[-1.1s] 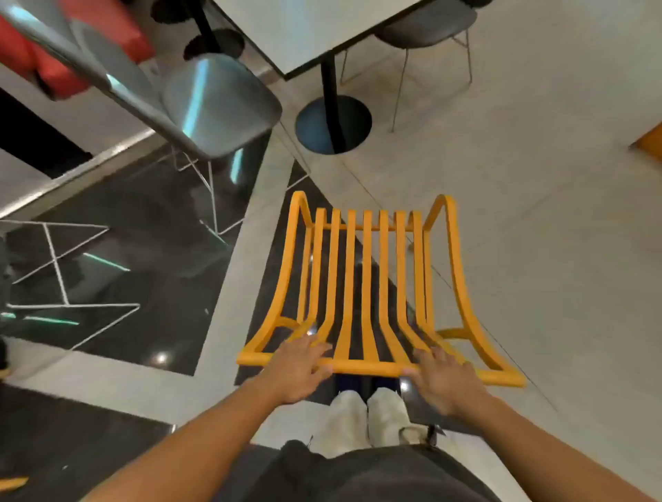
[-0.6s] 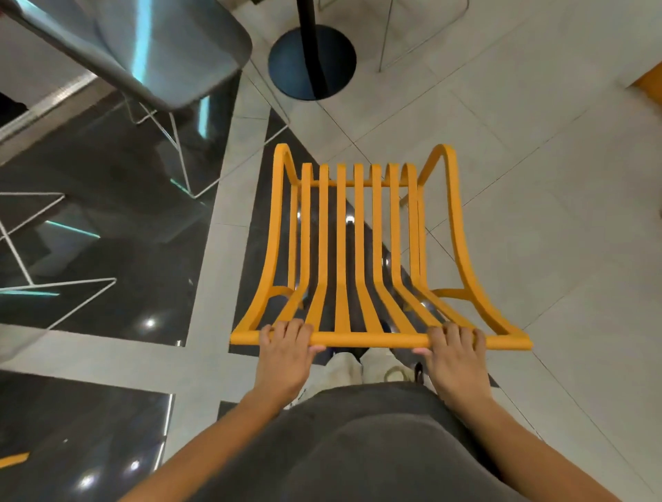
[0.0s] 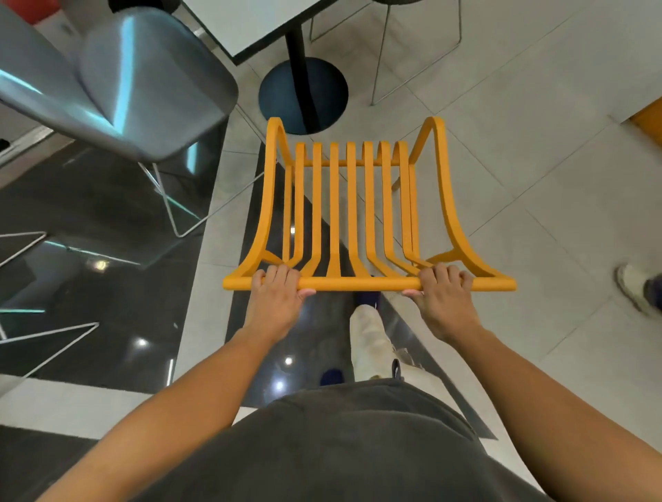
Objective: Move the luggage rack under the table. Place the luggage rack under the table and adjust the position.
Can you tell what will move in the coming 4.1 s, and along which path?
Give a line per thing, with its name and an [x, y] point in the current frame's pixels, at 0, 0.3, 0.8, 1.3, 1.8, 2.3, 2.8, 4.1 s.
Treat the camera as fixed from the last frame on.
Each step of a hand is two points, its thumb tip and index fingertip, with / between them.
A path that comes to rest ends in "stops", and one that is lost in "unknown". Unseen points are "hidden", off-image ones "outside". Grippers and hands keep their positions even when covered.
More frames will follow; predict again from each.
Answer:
yellow slatted chair-like luggage rack: [358, 215] [361, 134] [342, 54] [327, 6] [341, 13] outside outside outside
left hand: [309, 287]/[289, 284] [323, 202]/[305, 207] [314, 116]/[299, 122] [302, 61]/[288, 75] [328, 57]/[314, 81] [413, 29]/[398, 56] [401, 34]/[381, 58] [407, 30]/[388, 54]
right hand: [406, 286]/[427, 286] [415, 192]/[434, 193] [399, 96]/[415, 98] [380, 34]/[395, 40] [403, 36]/[412, 46] outside [459, 1]/[463, 9] outside/[463, 5]

